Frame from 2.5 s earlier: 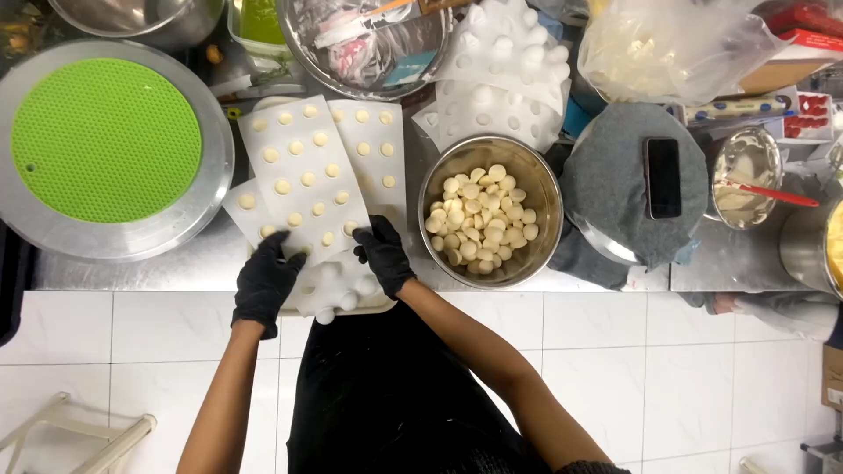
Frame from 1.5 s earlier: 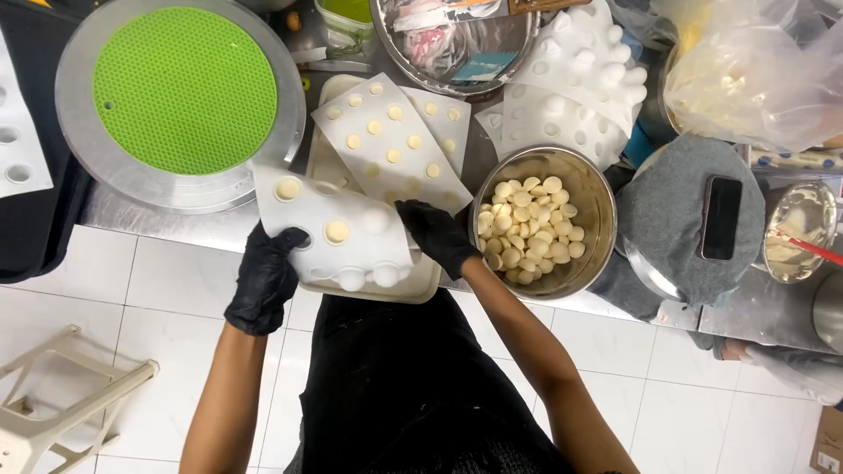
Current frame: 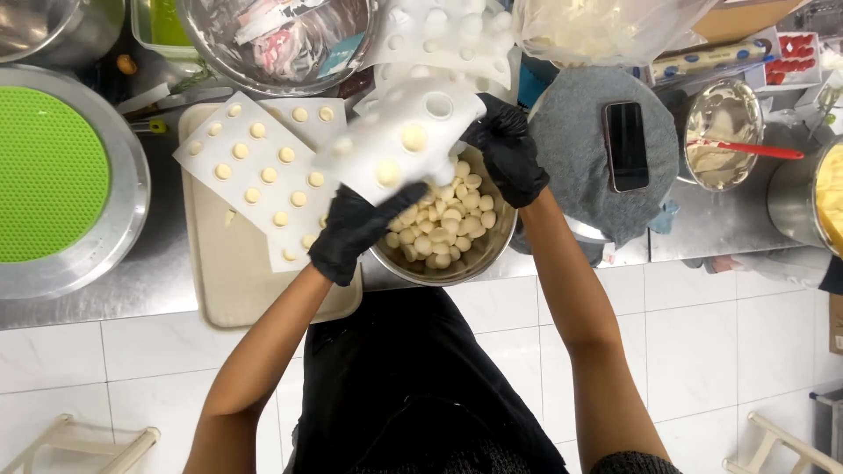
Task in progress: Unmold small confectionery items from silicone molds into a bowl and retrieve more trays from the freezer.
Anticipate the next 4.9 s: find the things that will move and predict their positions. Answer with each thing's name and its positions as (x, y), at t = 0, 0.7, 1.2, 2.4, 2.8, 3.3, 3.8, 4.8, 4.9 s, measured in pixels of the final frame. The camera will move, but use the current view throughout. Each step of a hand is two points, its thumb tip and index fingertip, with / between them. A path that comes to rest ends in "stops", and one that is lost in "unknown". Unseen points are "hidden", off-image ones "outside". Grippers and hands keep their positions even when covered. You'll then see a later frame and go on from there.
white silicone mold: (399, 137) (409, 157) (392, 153) (431, 164) (407, 264) (397, 237) (403, 198) (431, 168) (431, 173)
left hand: (420, 191)/(403, 154) (385, 171)/(366, 113) (413, 206)/(396, 160) (372, 167)/(377, 141) (322, 284)/(299, 220) (405, 259)/(383, 220) (427, 240)/(414, 203) (427, 256)/(424, 219) (436, 263)/(436, 234)
right hand: (461, 129)/(458, 106) (385, 126)/(370, 81) (405, 119)/(393, 97) (482, 119)/(466, 78) (402, 200)/(389, 158) (355, 188)/(380, 153) (380, 152)/(431, 134) (424, 66)/(452, 91) (423, 70)/(454, 94)

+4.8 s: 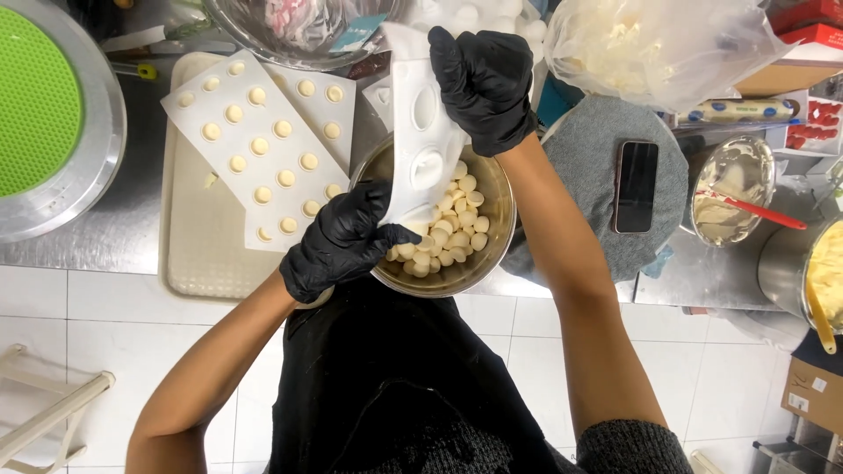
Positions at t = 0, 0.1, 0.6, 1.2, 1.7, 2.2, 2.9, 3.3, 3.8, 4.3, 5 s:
white silicone mold: (421, 138) (421, 142) (412, 116) (442, 114) (478, 125) (565, 34) outside (492, 2) (208, 175) stops
white silicone mold: (259, 146) (259, 146) (259, 146) (259, 146) (259, 146) (259, 146) (285, 131) (304, 153) (333, 184) (268, 226) (288, 213)
left hand: (404, 239)/(408, 199) (412, 247)/(416, 217) (414, 183)/(414, 159) (448, 193)/(449, 173) (462, 219)/(447, 136) (360, 150)/(356, 123) (306, 188)/(262, 183) (296, 186)/(287, 180) (293, 200)/(263, 167) (273, 248)/(271, 215) (311, 280)/(295, 279)
right hand: (434, 40)/(459, 73) (433, 44)/(460, 77) (472, 40)/(485, 76) (505, 23)/(498, 37) (482, 35)/(484, 59) outside (485, 8)/outside outside (391, 153)/(373, 142) (352, 202)/(356, 146) (350, 161)/(350, 139)

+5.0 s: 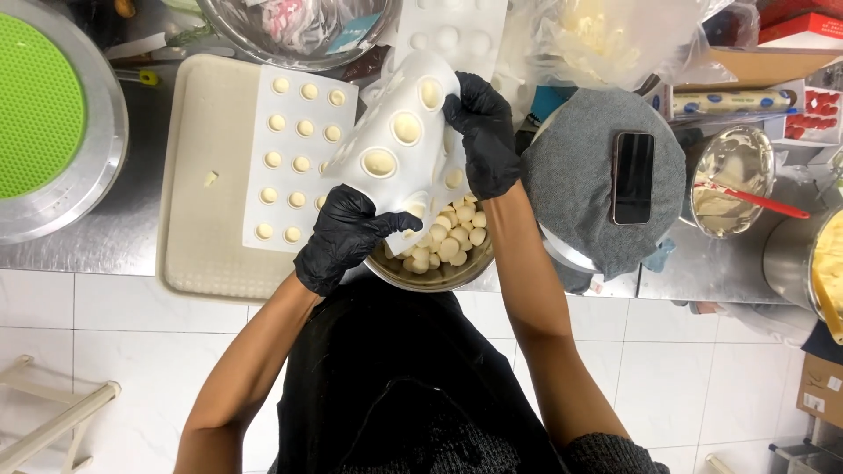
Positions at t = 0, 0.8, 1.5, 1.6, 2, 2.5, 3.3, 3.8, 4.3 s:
white silicone mold: (402, 147) (404, 132) (406, 126) (408, 120) (426, 122) (425, 154) (429, 145) (452, 143) (454, 142)
left hand: (411, 223)/(393, 224) (415, 211)/(409, 184) (410, 205)/(401, 169) (408, 202)/(397, 163) (414, 202)/(405, 167) (430, 225)/(424, 193) (434, 262)/(435, 208) (433, 243)/(429, 188) (446, 195)/(440, 183)
right hand: (444, 105)/(445, 82) (451, 97)/(457, 78) (459, 98)/(468, 76) (461, 96)/(471, 73) (482, 86)/(483, 68) (464, 102)/(471, 104) (473, 102)/(477, 93) (515, 103)/(529, 80) (527, 109)/(527, 101)

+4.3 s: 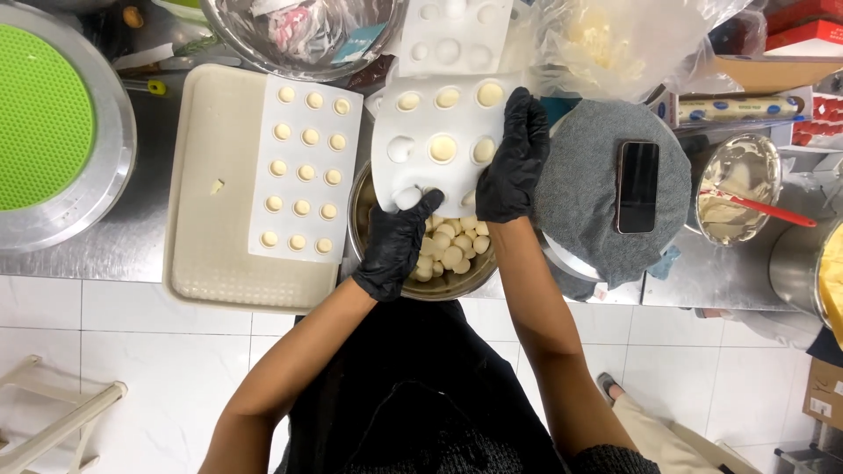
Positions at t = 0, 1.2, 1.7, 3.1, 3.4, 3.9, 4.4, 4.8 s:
white silicone mold: (441, 145) (425, 144) (406, 130) (429, 131) (438, 138) (417, 163) (412, 181) (407, 167)
left hand: (437, 198)/(431, 186) (422, 219)/(419, 185) (405, 181)/(397, 163) (419, 176)/(416, 160) (426, 199)/(415, 167) (397, 197)/(409, 178) (420, 224)/(424, 204) (411, 232)/(405, 199)
right hand: (515, 108)/(515, 100) (471, 115)/(481, 94) (444, 160)/(441, 145) (442, 242)/(432, 197) (468, 177)/(466, 158) (439, 196)/(446, 158) (450, 200)/(451, 173) (448, 194)/(447, 166)

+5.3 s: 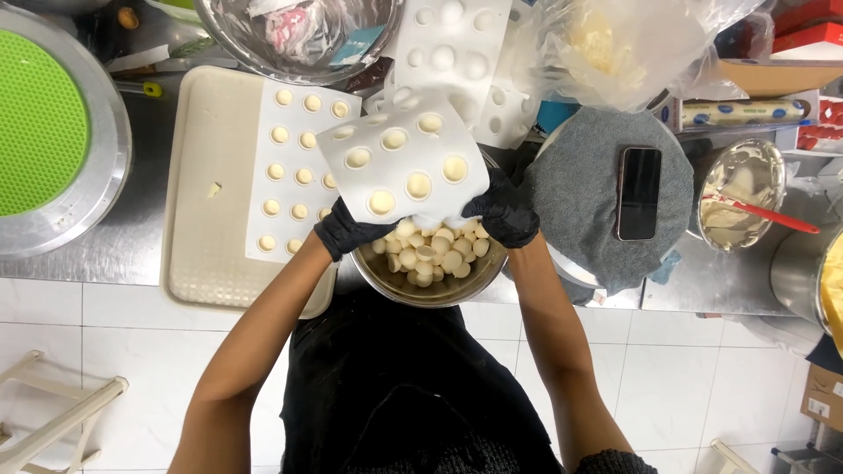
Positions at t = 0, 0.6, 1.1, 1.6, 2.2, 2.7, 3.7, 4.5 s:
white silicone mold: (406, 161) (408, 181) (412, 182) (406, 170) (409, 191) (416, 209) (407, 194) (412, 177)
left hand: (399, 210)/(404, 190) (391, 196)/(396, 172) (394, 188)/(401, 166) (400, 206)/(397, 170) (395, 201)/(398, 175) (412, 223)/(400, 171) (416, 217)/(401, 177) (413, 176)/(410, 156)
right hand: (465, 204)/(456, 151) (466, 204)/(455, 178) (473, 198)/(464, 171) (472, 178)/(456, 157) (428, 191)/(435, 164) (444, 205)/(449, 167) (442, 195)/(434, 175) (462, 176)/(441, 162)

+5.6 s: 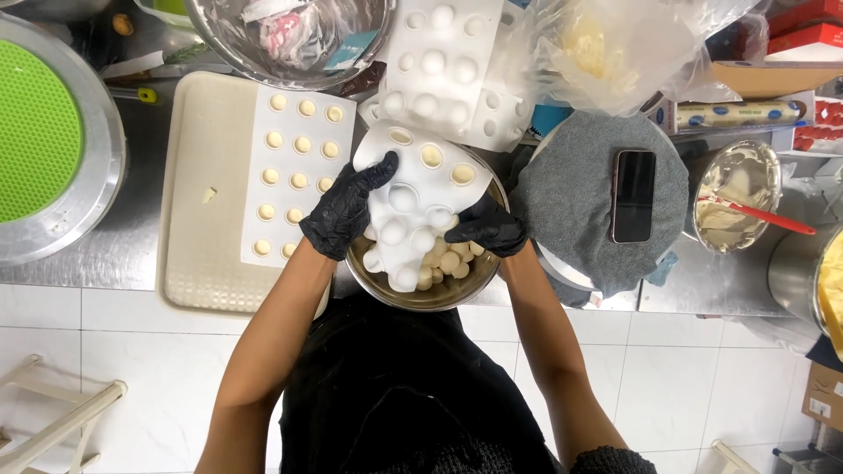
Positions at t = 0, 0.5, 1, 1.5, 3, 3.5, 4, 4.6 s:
white silicone mold: (416, 198) (449, 183) (441, 181) (440, 163) (439, 170) (431, 168) (424, 186) (444, 166)
left hand: (391, 155)/(407, 146) (413, 185)/(422, 175) (430, 227)/(439, 208) (436, 234)/(443, 207) (429, 201)/(429, 170) (428, 210)/(429, 188) (419, 236)/(421, 217) (383, 195)/(403, 169)
right hand: (448, 240)/(441, 165) (472, 174)/(466, 151) (485, 141)/(476, 127) (477, 137)/(473, 126) (492, 151)/(500, 159) (499, 131)/(507, 152) (475, 122)/(488, 150) (500, 143)/(515, 169)

